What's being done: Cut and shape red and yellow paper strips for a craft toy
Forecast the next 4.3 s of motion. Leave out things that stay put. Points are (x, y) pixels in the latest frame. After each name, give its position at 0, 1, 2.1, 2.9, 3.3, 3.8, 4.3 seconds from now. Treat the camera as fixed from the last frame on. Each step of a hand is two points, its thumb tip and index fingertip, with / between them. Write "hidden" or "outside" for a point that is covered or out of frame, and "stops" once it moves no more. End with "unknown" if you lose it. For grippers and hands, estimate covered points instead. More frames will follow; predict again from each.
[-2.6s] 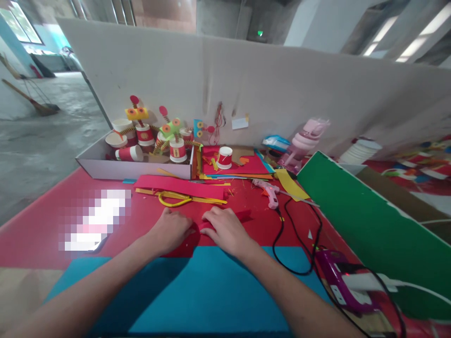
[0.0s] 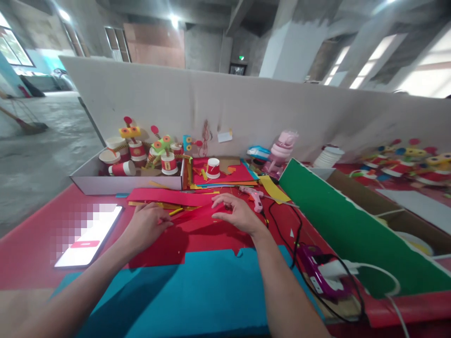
long folded red paper strip: (187, 219) (186, 221) (182, 225) (181, 229) (181, 230) (181, 230) (180, 226)
left hand: (171, 220)/(170, 224) (177, 225)/(173, 230) (183, 223)/(180, 228) (186, 227)/(181, 234) (185, 229)/(180, 235) (185, 231)/(180, 236) (186, 224)/(183, 228)
right hand: (213, 215)/(214, 209) (219, 201)/(226, 197) (188, 225)/(190, 221) (194, 214)/(197, 219) (208, 203)/(210, 210) (222, 195)/(224, 195) (187, 218)/(188, 219)

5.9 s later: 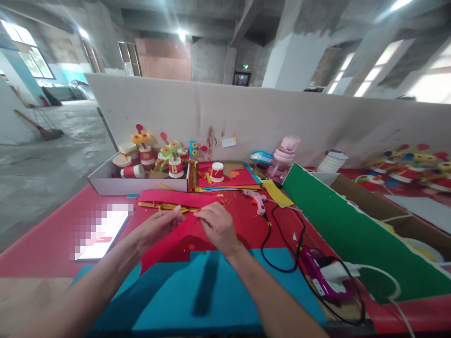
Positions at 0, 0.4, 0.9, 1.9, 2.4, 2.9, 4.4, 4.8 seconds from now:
long folded red paper strip: (185, 229) (200, 211) (190, 221) (186, 215) (184, 217) (184, 218) stops
left hand: (183, 211)/(185, 220) (193, 225)/(189, 223) (188, 223)/(179, 232) (179, 219)/(177, 222) (180, 222)/(175, 227) (181, 225)/(175, 231) (183, 227)/(176, 236) (184, 227)/(177, 235)
right hand: (199, 215)/(194, 216) (198, 214)/(204, 216) (192, 218)/(193, 222) (214, 212)/(213, 205) (216, 208)/(220, 210) (218, 205)/(227, 205) (204, 212)/(202, 214) (207, 209)/(206, 213)

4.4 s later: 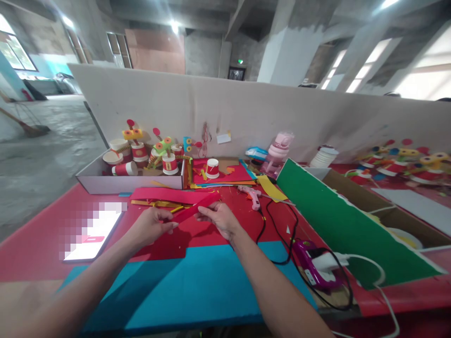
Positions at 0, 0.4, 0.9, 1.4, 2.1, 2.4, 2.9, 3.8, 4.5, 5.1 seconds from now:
left hand: (178, 223)/(171, 233) (179, 223)/(172, 232) (178, 223)/(171, 232) (180, 223)/(173, 233) (183, 216)/(178, 225) (185, 220)/(179, 229) (184, 220)/(176, 231) (187, 224)/(179, 233) (182, 222)/(174, 232) (181, 222)/(172, 232)
right hand: (199, 208)/(197, 210) (202, 205)/(201, 208) (204, 202)/(204, 205) (206, 200)/(206, 204) (183, 216)/(183, 215) (183, 215)/(187, 220) (197, 205)/(200, 208) (189, 210)/(192, 220) (208, 197)/(211, 205) (208, 197)/(209, 203)

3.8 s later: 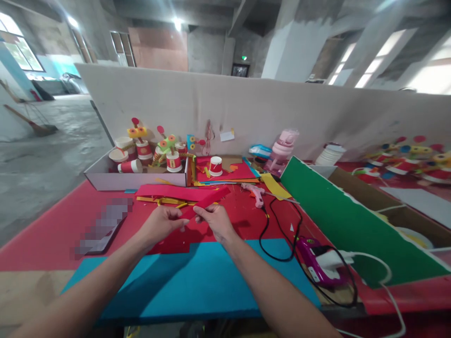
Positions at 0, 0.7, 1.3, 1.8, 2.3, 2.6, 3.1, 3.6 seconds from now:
long folded red paper strip: (189, 215) (190, 211) (189, 211) (189, 212) (187, 213) (189, 212) (214, 259) (201, 257)
left hand: (190, 220)/(183, 229) (186, 219)/(178, 228) (185, 219)/(176, 228) (184, 220)/(176, 229) (185, 219)/(177, 229) (187, 219)/(179, 229) (184, 221)/(189, 210) (190, 216)/(182, 223)
right hand: (193, 206)/(196, 217) (211, 194)/(214, 202) (211, 194)/(212, 201) (219, 190)/(218, 197) (221, 190)/(222, 193) (207, 197)/(209, 204) (189, 216)/(192, 227) (181, 221)/(177, 226)

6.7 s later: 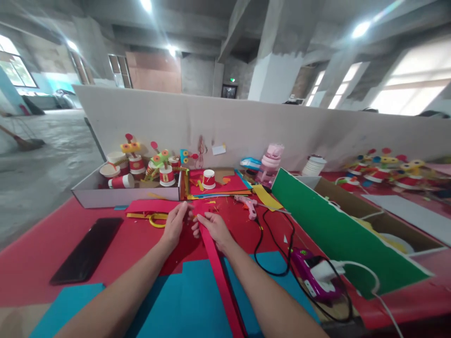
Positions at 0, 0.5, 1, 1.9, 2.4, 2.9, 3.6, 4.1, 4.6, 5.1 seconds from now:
left hand: (188, 204)/(193, 210) (194, 209)/(191, 217) (196, 211)/(191, 220) (188, 204)/(190, 212) (192, 209)/(185, 217) (189, 208)/(184, 217) (198, 217)/(192, 225) (189, 210)/(180, 219) (192, 212)/(183, 221) (197, 215)/(187, 224)
right hand: (197, 215)/(195, 221) (195, 218)/(195, 224) (195, 221)/(192, 225) (197, 218)/(196, 225) (193, 221)/(194, 229) (191, 225)/(193, 232) (193, 222)/(193, 229) (190, 227)/(189, 234) (190, 225)/(193, 233) (192, 226)/(196, 230)

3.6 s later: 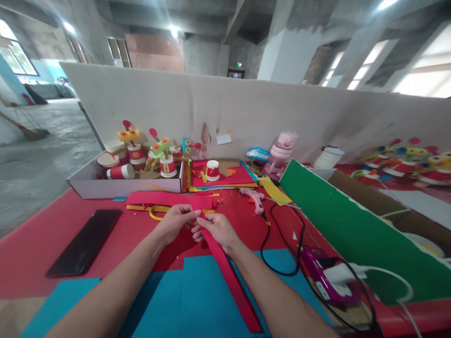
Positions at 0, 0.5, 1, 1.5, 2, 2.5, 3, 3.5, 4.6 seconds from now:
long folded red paper strip: (219, 255) (211, 249) (216, 252) (219, 255) (220, 256) (217, 250) (213, 248) (208, 240) (210, 244)
left hand: (201, 212)/(194, 219) (191, 203)/(182, 212) (194, 205)/(185, 214) (199, 209)/(189, 218) (202, 213)/(195, 219) (179, 192)/(182, 198) (194, 205)/(189, 213) (195, 206)/(189, 214) (190, 205)/(182, 211)
right hand: (195, 217)/(195, 223) (191, 221)/(191, 228) (192, 220)/(195, 227) (194, 221)/(198, 225) (195, 218)/(199, 224) (196, 217)/(203, 223) (192, 222)/(197, 226) stops

